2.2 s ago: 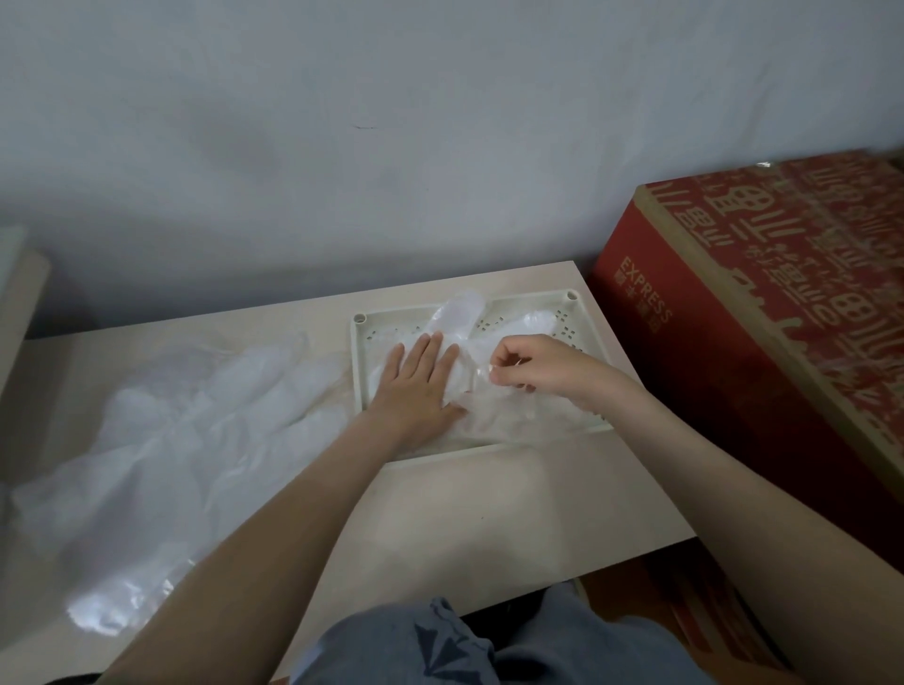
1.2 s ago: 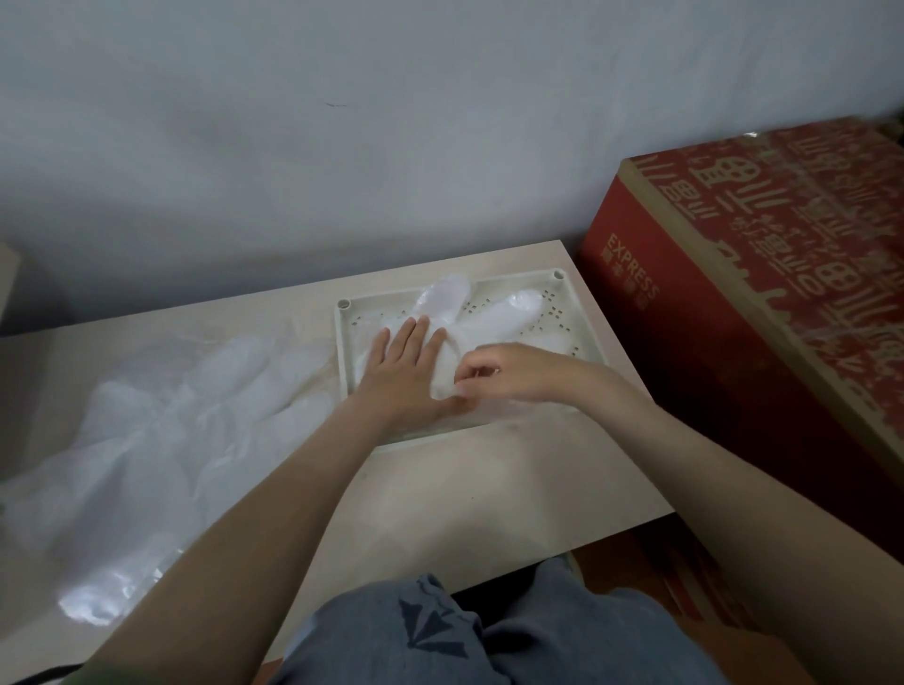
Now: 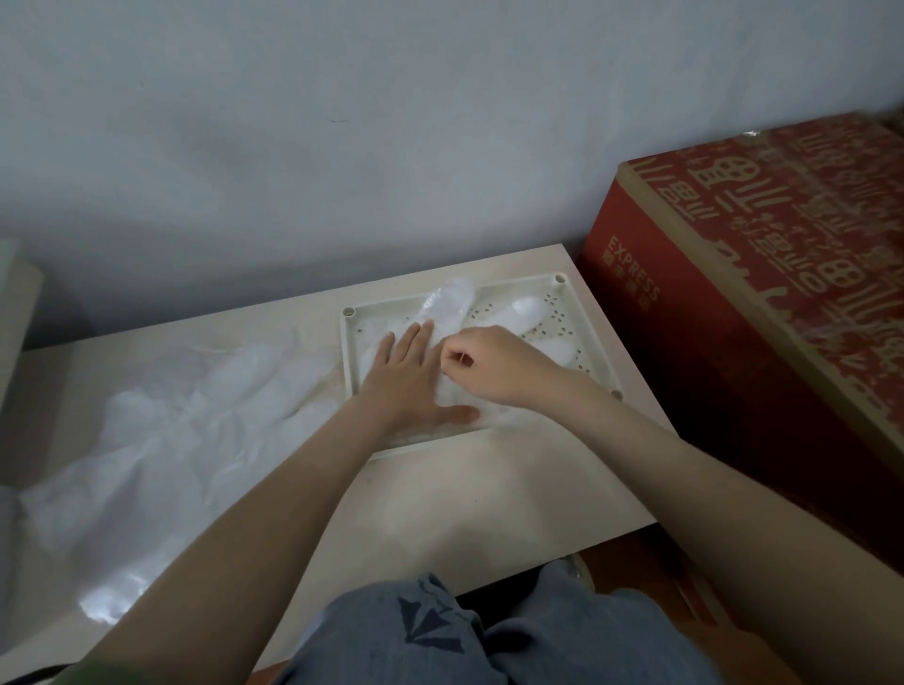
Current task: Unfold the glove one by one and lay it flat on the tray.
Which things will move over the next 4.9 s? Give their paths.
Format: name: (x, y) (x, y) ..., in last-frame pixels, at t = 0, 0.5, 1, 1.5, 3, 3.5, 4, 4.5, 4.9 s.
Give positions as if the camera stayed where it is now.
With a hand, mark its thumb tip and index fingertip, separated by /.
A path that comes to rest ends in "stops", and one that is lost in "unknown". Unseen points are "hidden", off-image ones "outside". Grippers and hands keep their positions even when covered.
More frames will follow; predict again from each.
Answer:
clear plastic glove: (449, 379) (461, 360) (449, 359) (452, 360) (455, 364) (455, 353) (453, 357) (449, 356) (459, 358)
left hand: (478, 409)/(448, 327) (468, 395)/(449, 327) (420, 330)/(390, 307) (426, 343)/(410, 320) (433, 339)/(420, 342) (410, 318)/(406, 312) (428, 286)/(413, 311) (438, 331)/(447, 318) (445, 334)/(448, 322)
right hand: (449, 358)/(459, 374) (488, 407)/(484, 409) (489, 413)/(462, 402) (485, 423)/(487, 423) (488, 428)/(489, 427) (525, 399)/(539, 409) (491, 334)/(483, 321) (457, 346)/(475, 305) (478, 330)/(489, 298)

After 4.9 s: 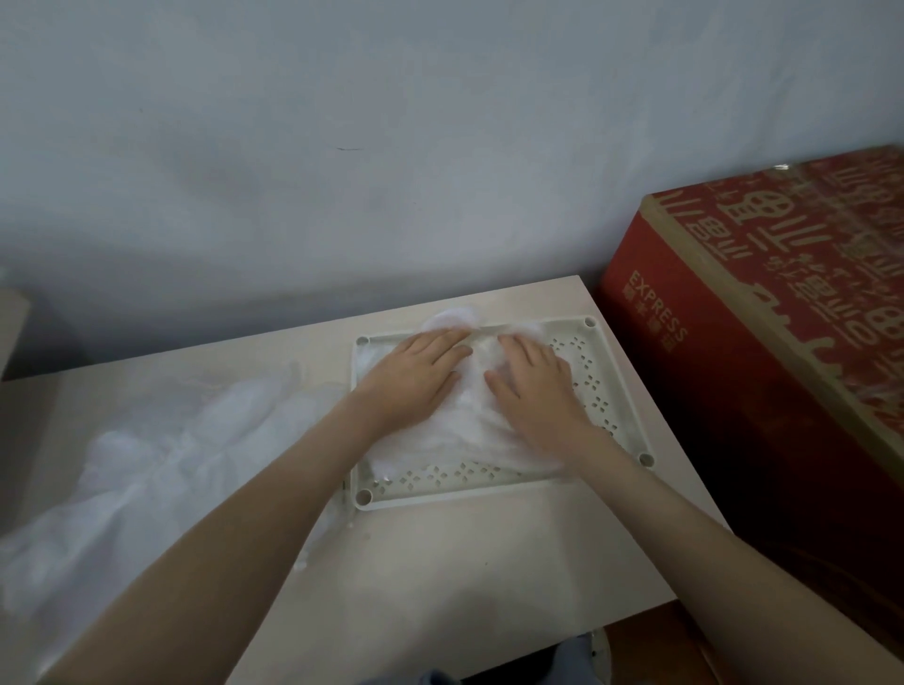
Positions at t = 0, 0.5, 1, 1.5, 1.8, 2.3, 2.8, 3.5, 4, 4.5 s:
clear plastic glove: (469, 398) (436, 403) (433, 397) (435, 390) (440, 394) (418, 415) (435, 411) (444, 428) stops
clear plastic glove: hidden hidden hidden hidden hidden hidden hidden hidden (209, 494) (242, 460)
left hand: (454, 373)/(458, 358) (369, 379)/(357, 368) (342, 417)/(345, 441) (370, 396)/(377, 478) (400, 374)/(394, 417) (369, 436)/(371, 435) (440, 413)/(422, 364) (294, 409)/(303, 368) (177, 521)/(182, 512) (208, 411)/(207, 414)
right hand: (490, 370)/(502, 334) (472, 400)/(464, 368) (444, 458)/(439, 437) (445, 414)/(444, 413) (446, 420)/(452, 428) (433, 393)/(428, 352) (446, 402)/(449, 353) (495, 373)/(477, 344) (358, 438)/(335, 403) (288, 381)/(286, 429)

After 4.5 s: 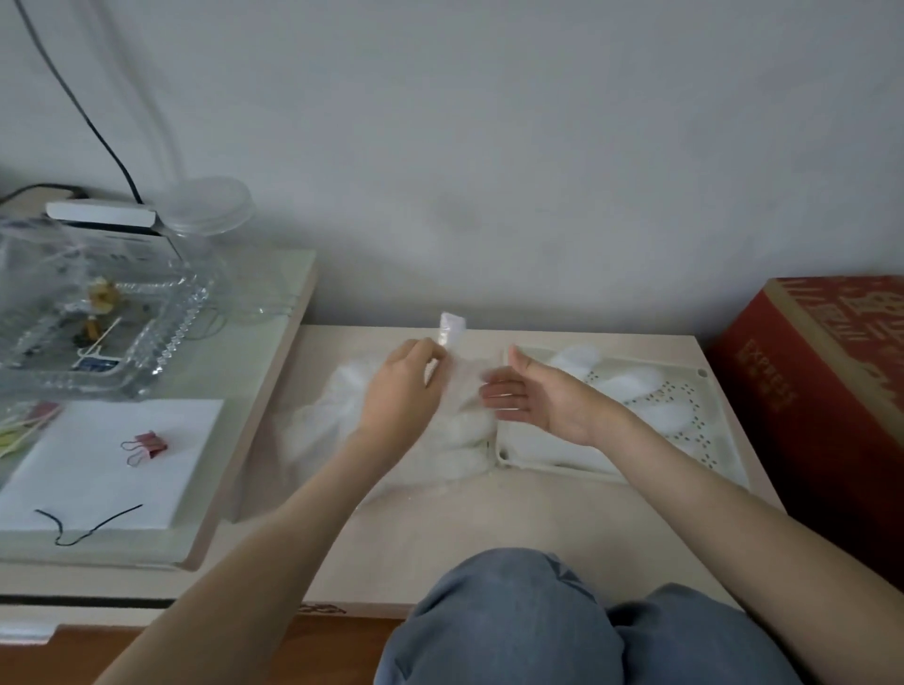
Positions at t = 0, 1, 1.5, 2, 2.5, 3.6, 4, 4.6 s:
clear plastic glove: (452, 395) (601, 401) (592, 407) (601, 412) (603, 413) (618, 418) stops
left hand: (442, 357)/(437, 361) (562, 373)/(559, 382) (525, 371)/(518, 368) (583, 428)/(570, 385) (576, 433)/(572, 384) stops
right hand: (505, 347)/(483, 382) (637, 364)/(618, 372) (641, 387)/(633, 396) (622, 408)/(626, 393) (602, 427)/(619, 409) (659, 413)/(678, 432) (668, 429)/(667, 408) (647, 442)/(647, 452)

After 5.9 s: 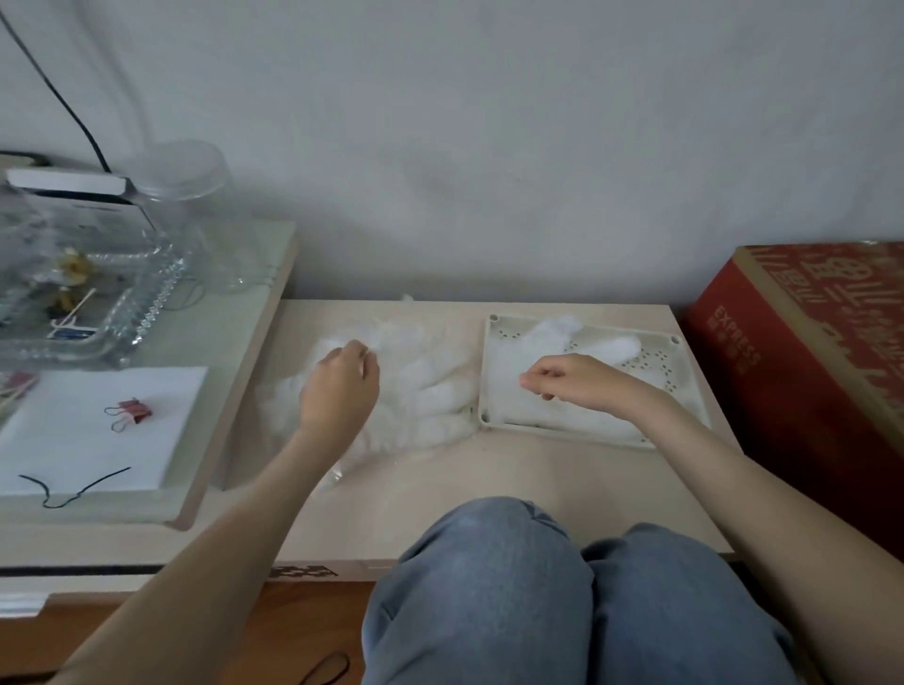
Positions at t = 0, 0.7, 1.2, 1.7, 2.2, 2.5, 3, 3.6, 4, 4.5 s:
clear plastic glove: (388, 379) (607, 385) (603, 384) (565, 383) (569, 380) (589, 386) (585, 385) (589, 384) stops
left hand: (362, 350)/(359, 365) (581, 336)/(597, 325) (563, 349)/(566, 341) (531, 344)/(532, 352) (518, 337)/(520, 342) (578, 380)/(584, 351) (567, 400)/(565, 356) (567, 397)/(562, 357) (565, 400)/(564, 356) (573, 395)/(571, 378)
right hand: (518, 377)/(524, 389) (607, 338)/(589, 324) (600, 353)/(574, 336) (590, 372)/(589, 354) (619, 368)/(614, 366) (614, 364)/(612, 365) (605, 390)/(592, 370) (628, 353)/(606, 376) (646, 363)/(630, 395) (635, 400)/(622, 391)

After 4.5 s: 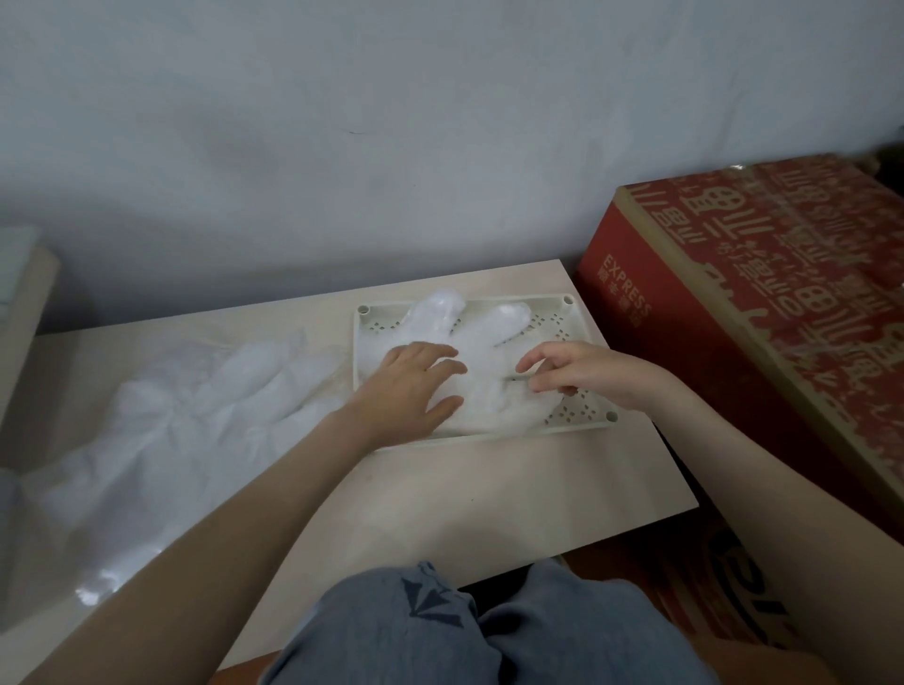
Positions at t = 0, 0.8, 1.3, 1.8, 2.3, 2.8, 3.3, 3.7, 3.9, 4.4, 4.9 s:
clear plastic glove: (483, 370) (484, 368) (477, 368) (475, 367) (475, 367) (474, 367) (473, 368) (474, 368) (474, 367) (481, 366) (462, 357)
left hand: (460, 395)/(460, 369) (469, 402)/(471, 377) (455, 415)/(465, 370) (459, 410)/(462, 361) (459, 409)/(462, 360) (459, 408)/(462, 360) (462, 407)/(461, 360) (460, 408)/(461, 361) (460, 407)/(461, 360) (466, 406)/(467, 373) (506, 393)/(502, 407)
right hand: (529, 384)/(516, 375) (535, 377)/(545, 380) (520, 399)/(524, 390) (529, 383)/(526, 369) (533, 391)/(531, 403) (516, 382)/(530, 407) (528, 400)/(522, 395) (520, 399)/(509, 409) (523, 400)/(518, 414) (526, 394)/(508, 393) (526, 399)/(515, 388)

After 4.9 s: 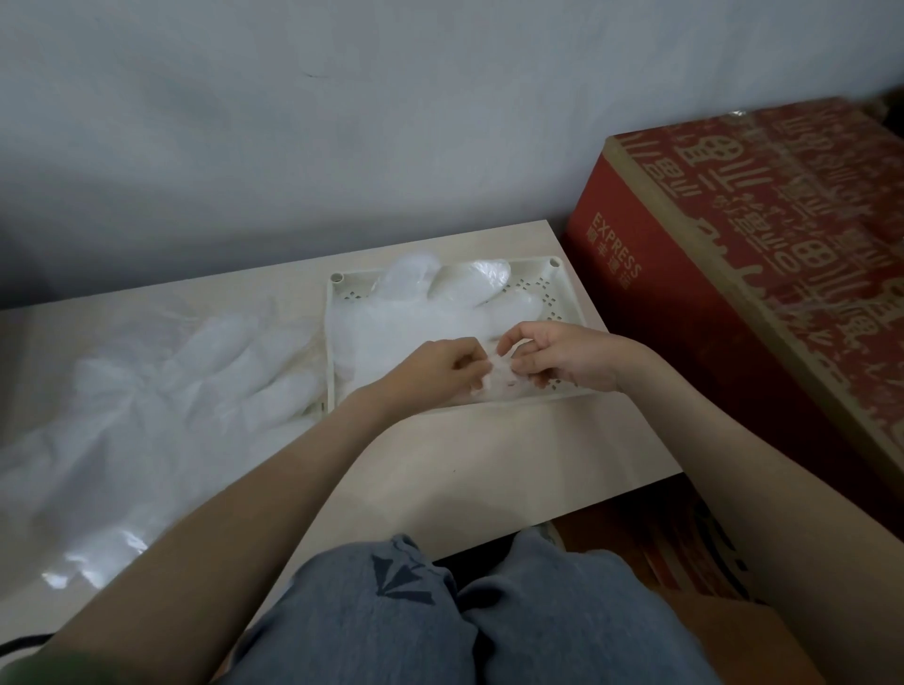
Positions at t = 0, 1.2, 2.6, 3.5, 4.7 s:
left hand: (488, 362)/(483, 375) (478, 372)/(478, 382) (469, 363)/(472, 382) (475, 363)/(468, 383) (484, 353)/(495, 377)
right hand: (509, 367)/(497, 356) (511, 392)/(507, 383) (468, 348)/(474, 350) (475, 347)/(490, 348) (553, 369)/(530, 383)

